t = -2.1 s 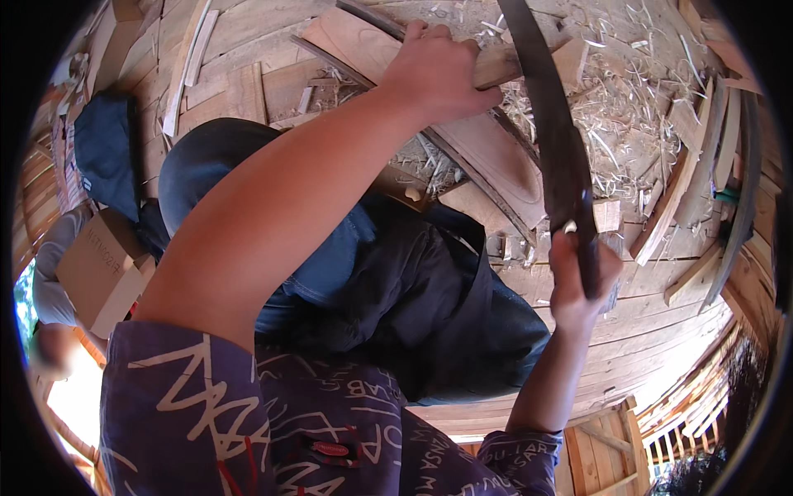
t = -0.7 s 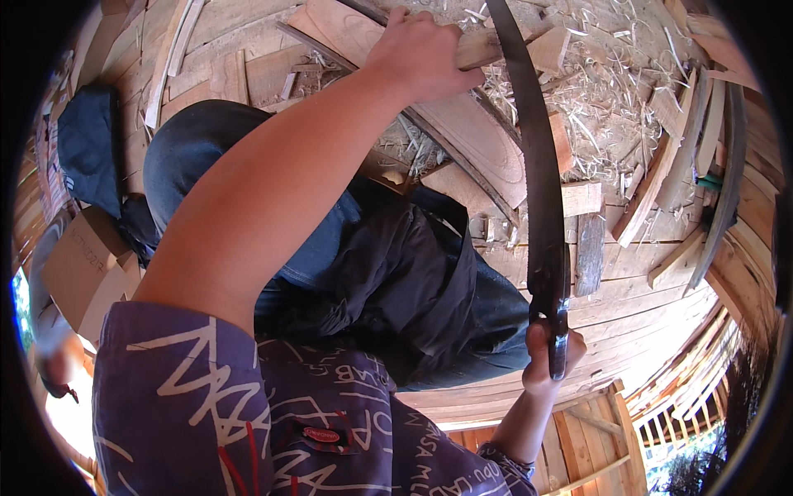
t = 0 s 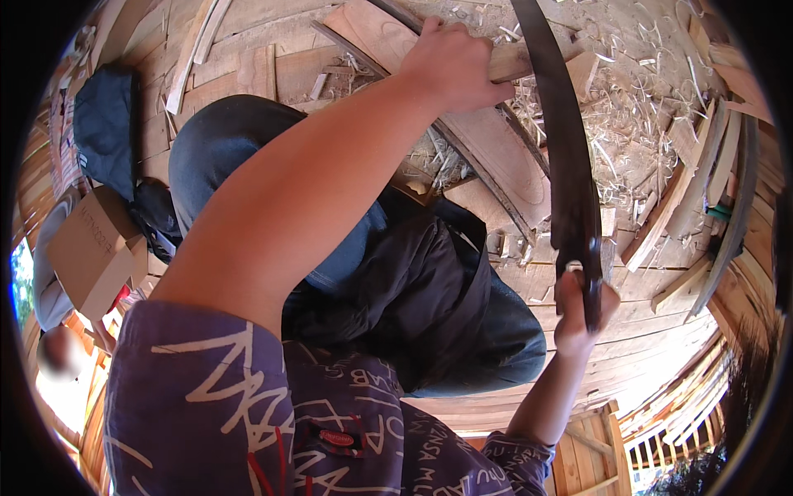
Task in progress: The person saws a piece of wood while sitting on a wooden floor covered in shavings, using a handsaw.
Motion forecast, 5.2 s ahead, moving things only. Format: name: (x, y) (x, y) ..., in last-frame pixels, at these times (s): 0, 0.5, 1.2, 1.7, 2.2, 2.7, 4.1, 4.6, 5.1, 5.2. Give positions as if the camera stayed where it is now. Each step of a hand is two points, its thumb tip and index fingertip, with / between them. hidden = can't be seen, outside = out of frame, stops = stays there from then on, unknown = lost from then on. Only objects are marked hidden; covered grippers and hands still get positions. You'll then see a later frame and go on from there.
handsaw with dark handle: (569, 155) (564, 151) (571, 207) (565, 131) (568, 170) (572, 180) (577, 116) (582, 220) (580, 112) (573, 135)
narrow wooden stick: (506, 63) (510, 70) (511, 65) (509, 60) (512, 69) (507, 56) (519, 69) stops
left hand: (500, 86)/(474, 55) (504, 93)/(478, 60) (513, 86)/(491, 58) (509, 84)/(480, 55) (507, 96)/(482, 59) (515, 83)/(521, 55) (517, 93)/(518, 63) (519, 94)/(526, 65) (514, 101)/(485, 67) (512, 98)/(483, 66)
right hand: (564, 278)/(565, 298) (555, 255)/(559, 277) (552, 342)/(552, 361) (560, 229)/(566, 254) (553, 300)/(557, 324) (557, 324)/(557, 338) (581, 205)/(583, 233) (556, 390)/(554, 395) (595, 206)/(594, 237) (573, 244)/(575, 271)

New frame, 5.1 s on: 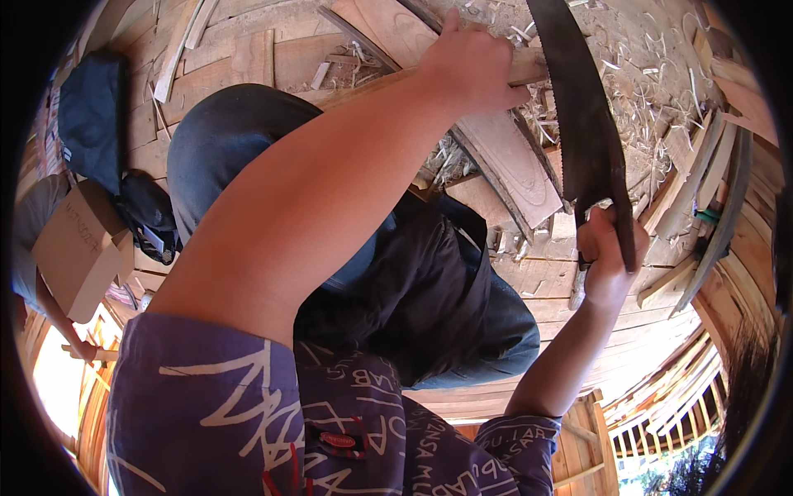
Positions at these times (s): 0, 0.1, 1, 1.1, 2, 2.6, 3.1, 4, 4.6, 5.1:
handsaw with dark handle: (586, 118) (577, 138) (577, 116) (581, 146) (582, 106) (580, 209) (592, 149) (576, 171) (570, 168) (564, 191)
narrow wooden stick: (525, 66) (522, 64) (522, 67) (522, 67) (520, 64) (521, 60) (522, 59) (514, 57) stops
left hand: (517, 99)/(488, 63) (515, 96)/(487, 62) (515, 94)/(487, 63) (516, 94)/(488, 61) (516, 89)/(486, 55) (524, 88)/(524, 72) (517, 84)/(488, 56) (511, 79)/(480, 53) stops
right hand: (596, 209)/(593, 238) (572, 244)/(573, 269) (582, 202)/(582, 226) (577, 252)/(576, 274) (595, 179)/(593, 211) (562, 366)/(556, 367) (598, 264)/(596, 278) (572, 295)/(570, 304) (560, 294)/(561, 305) (547, 333)/(549, 341)

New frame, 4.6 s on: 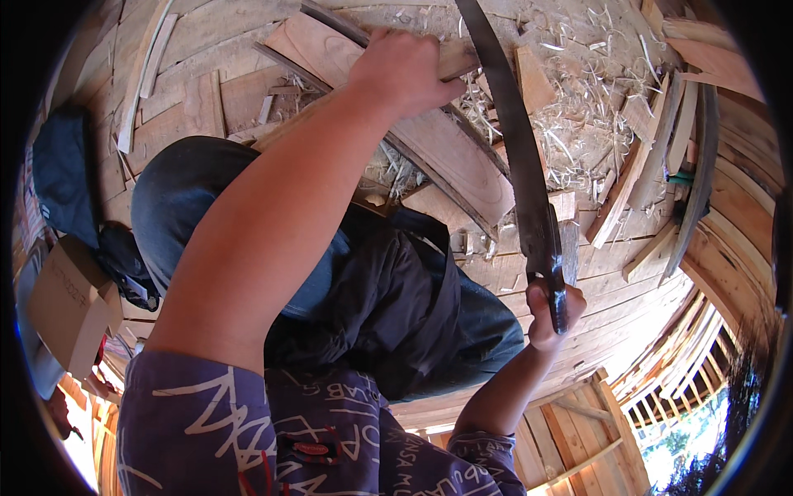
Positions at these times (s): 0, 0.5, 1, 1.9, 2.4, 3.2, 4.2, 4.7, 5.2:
handsaw with dark handle: (524, 161) (521, 185) (530, 173) (519, 175) (512, 174) (537, 250) (564, 322) (579, 335) (567, 226)
narrow wooden stick: (454, 58) (450, 59) (456, 60) (444, 52) (437, 46) (458, 60) (440, 91) (443, 104) (450, 120)
left hand: (452, 84)/(417, 61) (448, 81)/(415, 60) (454, 85)/(422, 60) (454, 75)/(417, 53) (449, 75)/(448, 55) (460, 85)/(429, 53) (415, 127)/(398, 87) (422, 131)/(416, 83) (438, 166)/(433, 77)
right hand: (531, 289)/(535, 299) (524, 329)/(530, 337) (532, 319)/(534, 321) (520, 301)/(529, 313) (518, 274)/(528, 291) (503, 364)/(501, 383) (480, 388)/(468, 392) (494, 393)/(482, 399) (506, 348)/(496, 361)

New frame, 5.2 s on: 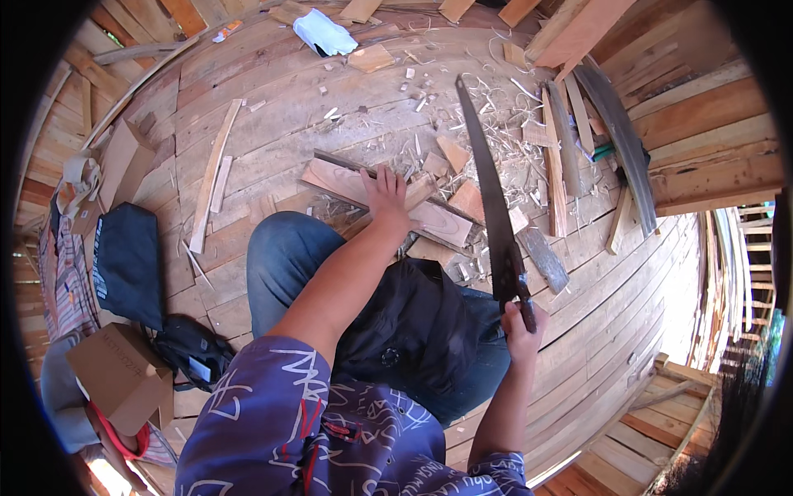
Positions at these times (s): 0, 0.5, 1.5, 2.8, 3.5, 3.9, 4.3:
handsaw with dark handle: (494, 205) (442, 182) (462, 205) (478, 216) (478, 213) (485, 222) (476, 214)
left hand: (420, 224)/(398, 174) (420, 226)/(394, 178) (425, 203)/(402, 177) (424, 201)/(400, 177) unknown
right hand: (509, 303)/(511, 321) (483, 256)/(490, 269) (511, 279)/(523, 293) (531, 287)/(543, 299) (525, 278)/(536, 281) (543, 289)/(560, 309) (519, 274)/(532, 287)

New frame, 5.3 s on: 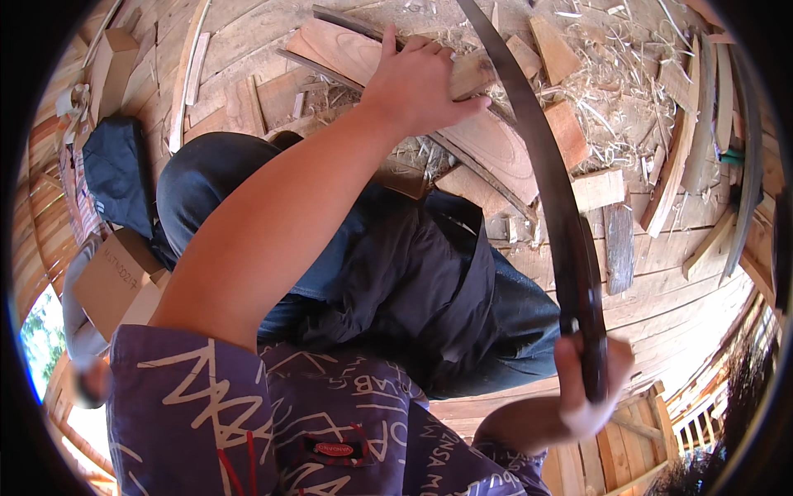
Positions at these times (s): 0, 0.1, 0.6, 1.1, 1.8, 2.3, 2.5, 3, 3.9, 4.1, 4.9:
handsaw with dark handle: (556, 192) (569, 207) (573, 206) (572, 206) (555, 180) (577, 203) (567, 218) (577, 219) (565, 185) (584, 199) (581, 200)
narrow wooden stick: (467, 77) (470, 74) (471, 75) (473, 75) (468, 71) (462, 65) (456, 65) (462, 64) (467, 68) (473, 68) (463, 60)
left hand: (483, 102)/(441, 59) (483, 100)/(441, 56) (485, 103)/(441, 59) (488, 108)/(445, 54) (476, 100)/(437, 48) (467, 90)/(436, 50) (462, 87)/(430, 50) (466, 88)/(430, 54) (469, 92)/(439, 46) (472, 92)/(444, 46) (473, 90)/(484, 58)
right hand: (562, 351)/(573, 370) (571, 415)/(579, 420) (578, 400)/(585, 410) (577, 394)/(585, 405) (560, 336)/(579, 323) (590, 363)/(596, 372) (582, 372)/(587, 378) (579, 387)/(589, 393) (570, 334)/(582, 353) (599, 382)/(598, 380) (595, 384)/(597, 392)

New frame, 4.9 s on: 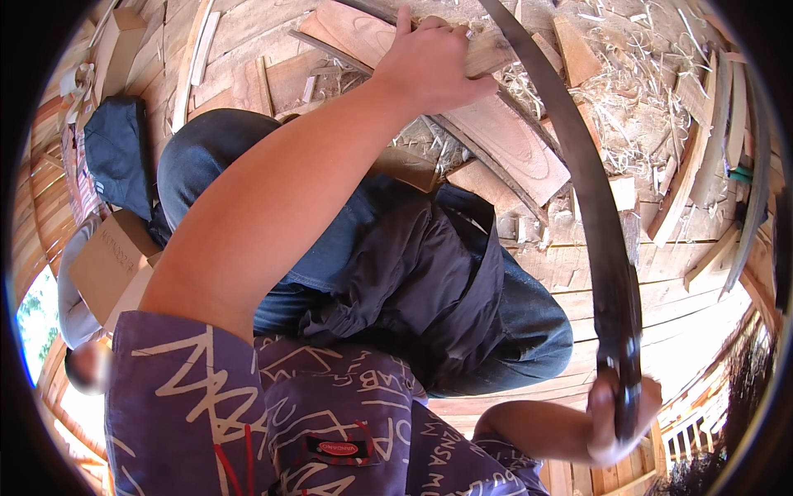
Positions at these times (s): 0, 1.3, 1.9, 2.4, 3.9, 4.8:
handsaw with dark handle: (597, 205) (583, 182) (598, 211) (602, 207) (578, 173) (584, 192)
left hand: (492, 84)/(504, 53) (486, 82)/(470, 42) (484, 78)/(491, 48) (482, 74)/(489, 47) (488, 76)/(493, 44) (487, 75)/(497, 46)
right hand: (601, 392)/(600, 400) (592, 334)/(592, 354) (602, 418)/(597, 423) (607, 396)/(610, 388) (578, 292)/(581, 311) (568, 344)/(584, 347)

